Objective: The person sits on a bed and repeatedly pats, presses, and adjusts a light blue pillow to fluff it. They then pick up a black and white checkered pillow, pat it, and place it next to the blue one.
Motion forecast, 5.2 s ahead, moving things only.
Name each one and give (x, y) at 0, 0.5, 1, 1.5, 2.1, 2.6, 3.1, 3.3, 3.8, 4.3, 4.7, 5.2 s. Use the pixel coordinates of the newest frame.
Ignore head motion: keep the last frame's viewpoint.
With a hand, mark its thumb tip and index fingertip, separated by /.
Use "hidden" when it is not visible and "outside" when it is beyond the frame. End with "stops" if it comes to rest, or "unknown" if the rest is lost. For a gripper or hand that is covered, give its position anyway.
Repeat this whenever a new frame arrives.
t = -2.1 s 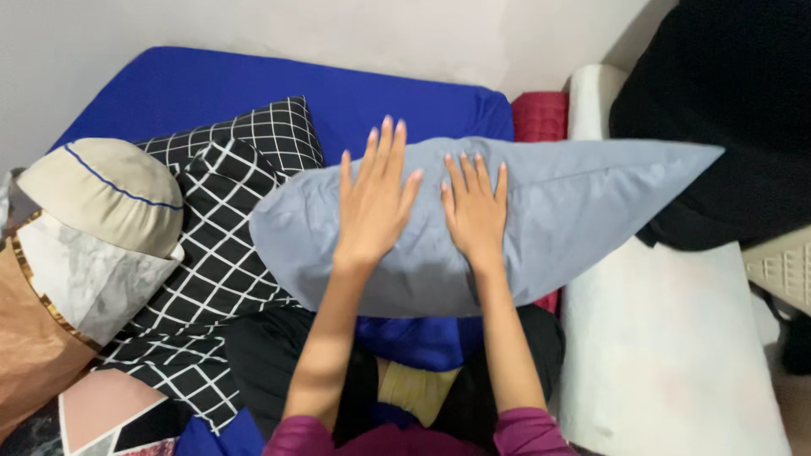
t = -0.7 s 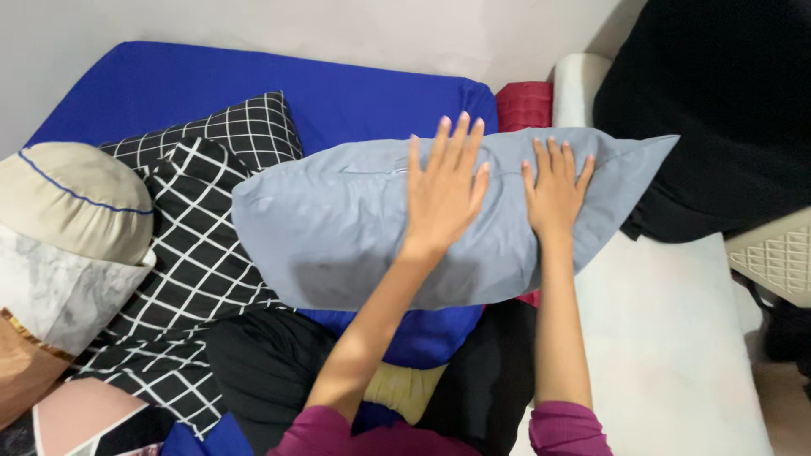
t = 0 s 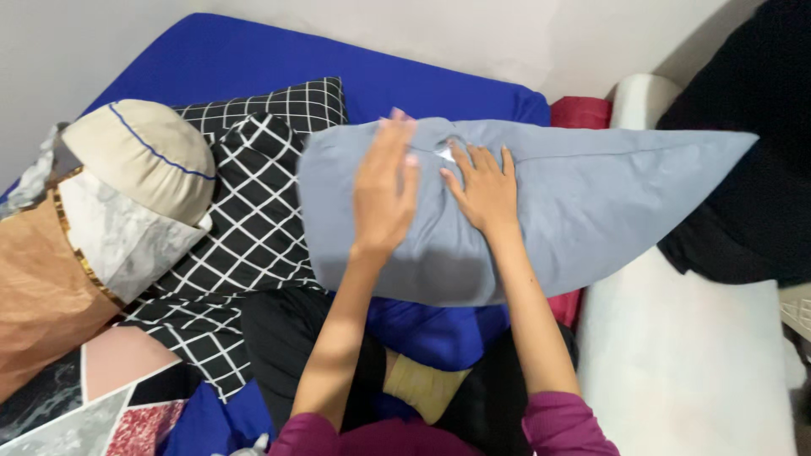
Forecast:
light blue pillow: (494, 209) (511, 212) (514, 206) (481, 177) (467, 164) (544, 222) (539, 241) (538, 242) (542, 243) (553, 246) (539, 245) (544, 242)
left hand: (407, 159)/(404, 125) (335, 184)/(347, 168) (334, 199)/(325, 184) (358, 208)/(329, 191) (413, 222)/(421, 202) (444, 144)/(449, 128) (454, 143)/(454, 94) (454, 185)/(452, 154) (449, 190)/(451, 160) (473, 175)/(476, 146) (466, 165)/(466, 143) (559, 192)/(556, 156)
right hand: (446, 167)/(456, 131) (466, 160)/(476, 141) (475, 155)/(488, 124) (447, 270)/(448, 224) (512, 210)/(514, 199) (609, 171)/(606, 156) (572, 194)/(580, 165) (554, 198)/(566, 171) (473, 181)/(489, 148) (504, 188)/(513, 159) (604, 176)/(635, 141) (593, 189)/(613, 170)

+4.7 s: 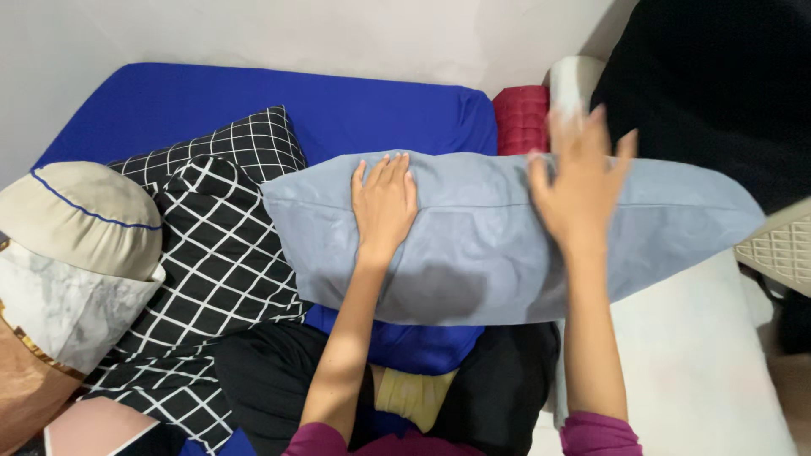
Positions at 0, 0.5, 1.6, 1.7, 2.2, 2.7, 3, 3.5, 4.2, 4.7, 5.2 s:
light blue pillow: (494, 236) (501, 232) (497, 234) (496, 230) (498, 218) (516, 231) (507, 230) (507, 242) (489, 231) (490, 230) (482, 225)
left hand: (411, 171)/(407, 150) (506, 182)/(496, 147) (432, 169)/(417, 144) (421, 170)/(409, 148) (395, 120)/(379, 94) (379, 180)/(365, 154) (374, 175)/(362, 153) (417, 180)/(406, 159) (512, 196)/(503, 165) (422, 165)/(414, 139) (412, 169)/(399, 140)
right hand: (539, 160)/(561, 123) (536, 174)/(551, 152) (585, 178)/(590, 167) (583, 167)/(587, 148) (465, 183)/(474, 162) (478, 169)/(485, 153) (416, 196)/(426, 156) (518, 180)/(532, 139) (604, 172)/(623, 147) (599, 180)/(612, 163) (458, 174)/(468, 147)

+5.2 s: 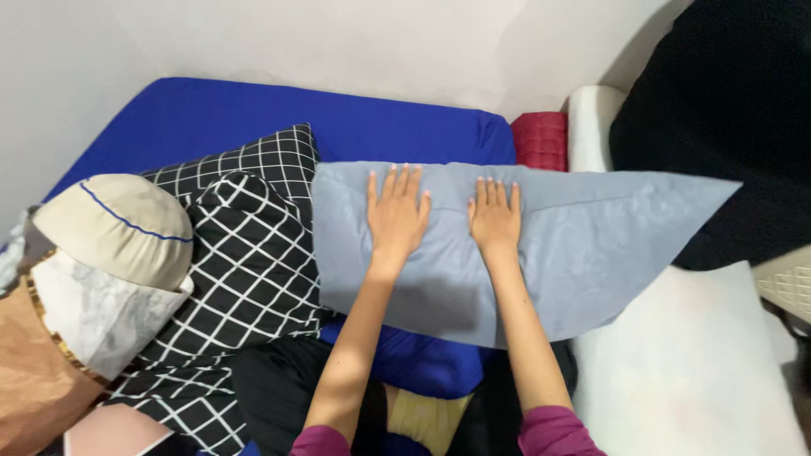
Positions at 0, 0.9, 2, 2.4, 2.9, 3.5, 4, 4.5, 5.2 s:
light blue pillow: (494, 247) (484, 248) (476, 252) (498, 251) (511, 251) (517, 251) (488, 204) (479, 193) (514, 234)
left hand: (428, 189)/(416, 160) (476, 183)/(461, 151) (490, 167)/(478, 128) (445, 198)/(436, 174) (416, 149)/(401, 113) (371, 211)/(368, 181) (368, 222)/(348, 191) (415, 235)/(421, 215) (427, 177)/(437, 143)
right hand: (473, 195)/(484, 170) (531, 215)/(563, 183) (574, 224)/(590, 200) (549, 185)/(579, 150) (473, 210)/(481, 180) (508, 260)/(527, 218) (489, 262)/(517, 214) (519, 240)/(517, 224) (554, 221)/(551, 176)

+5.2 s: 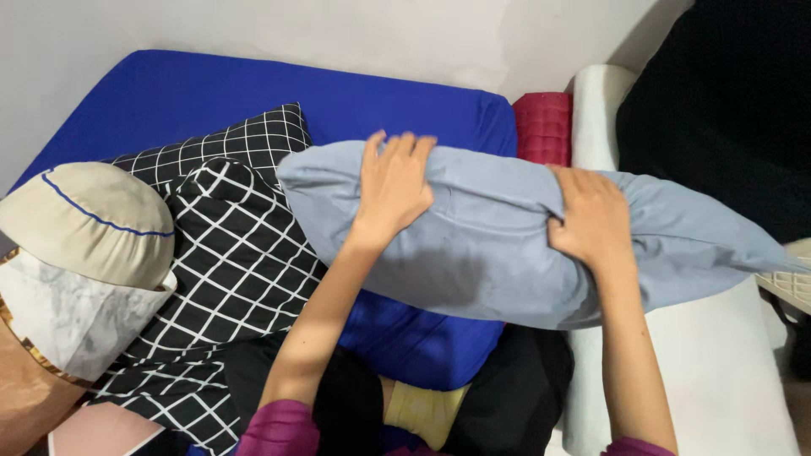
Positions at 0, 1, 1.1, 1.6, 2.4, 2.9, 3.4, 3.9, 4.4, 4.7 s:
light blue pillow: (513, 231) (514, 236) (516, 239) (498, 231) (483, 236) (499, 241) (500, 232) (504, 238) (507, 204) (490, 183)
left hand: (422, 171)/(433, 136) (393, 163)/(387, 132) (396, 183)/(392, 163) (433, 143)/(422, 106) (517, 174)/(506, 141) (530, 207)/(520, 176) (438, 155)/(422, 120) (411, 161)/(396, 130) (366, 147)/(360, 112) (414, 231)/(414, 191)
right hand: (554, 216)/(552, 170) (468, 186)/(478, 161) (464, 186)/(476, 158) (528, 184)/(556, 159) (554, 209)/(590, 185) (568, 199)/(607, 169) (537, 205)/(559, 178) (456, 190)/(465, 165) (468, 211)/(472, 168) (473, 263)/(486, 208)

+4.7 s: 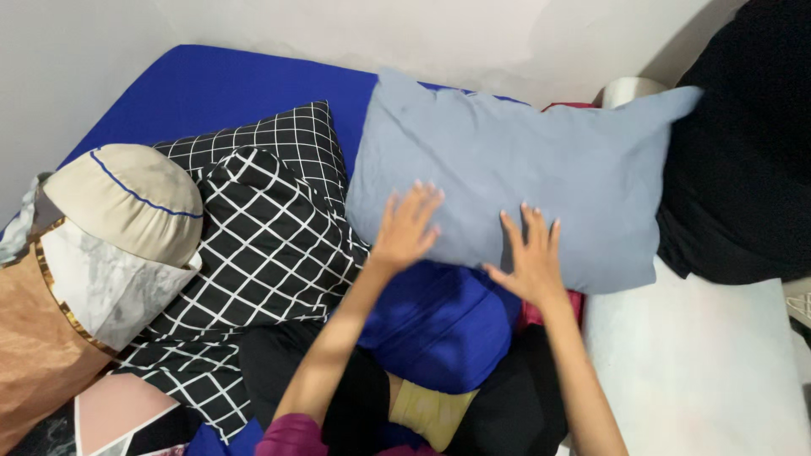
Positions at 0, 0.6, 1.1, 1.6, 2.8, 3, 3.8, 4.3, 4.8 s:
light blue pillow: (513, 184) (540, 157) (530, 222) (533, 252) (460, 126) (457, 121) (465, 119) (463, 75) (485, 65)
left hand: (433, 226)/(436, 186) (451, 138)/(459, 123) (475, 168)/(468, 135) (464, 238)/(449, 193) (380, 154)/(379, 134) (389, 100)/(375, 67) (337, 102)/(340, 113) (373, 118)/(351, 108) (403, 138)/(397, 113)
right hand: (489, 263)/(507, 208) (562, 157)/(562, 151) (532, 181)/(542, 153) (554, 247)/(595, 230) (487, 195)/(499, 157) (479, 153)/(498, 119) (592, 149)/(583, 159) (521, 148)/(558, 139) (485, 166)/(509, 154)

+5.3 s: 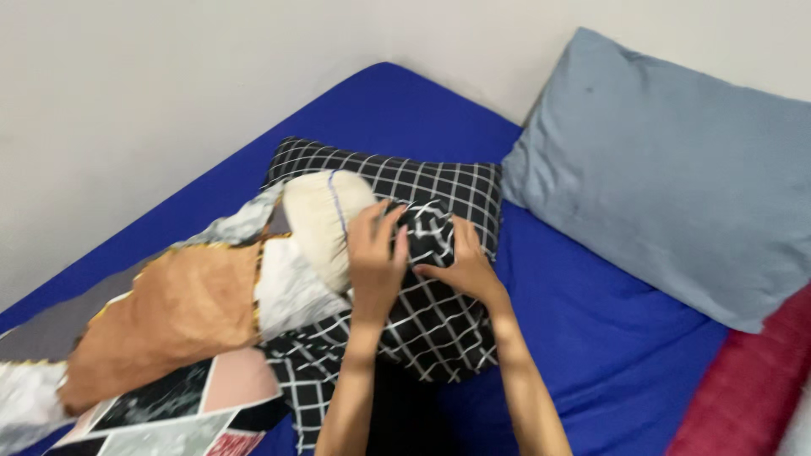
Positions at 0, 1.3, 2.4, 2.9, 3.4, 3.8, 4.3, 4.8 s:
black and white checkered pillow: (418, 304) (546, 341) (582, 372) (566, 398) (540, 369) (532, 350) (526, 369) (520, 368)
left hand: (410, 235)/(405, 209) (499, 298)/(490, 262) (494, 329)/(471, 332) (496, 353)/(486, 354) (510, 252)/(500, 236) (498, 323)/(494, 291) (497, 333)/(492, 302) (561, 370)/(569, 338)
right hand: (425, 262)/(450, 214) (651, 345)/(697, 320) (721, 449)/(727, 392) (599, 409)/(620, 391) (616, 302)/(643, 286) (536, 333)/(555, 304) (532, 337)/(550, 309) (598, 358)/(623, 336)

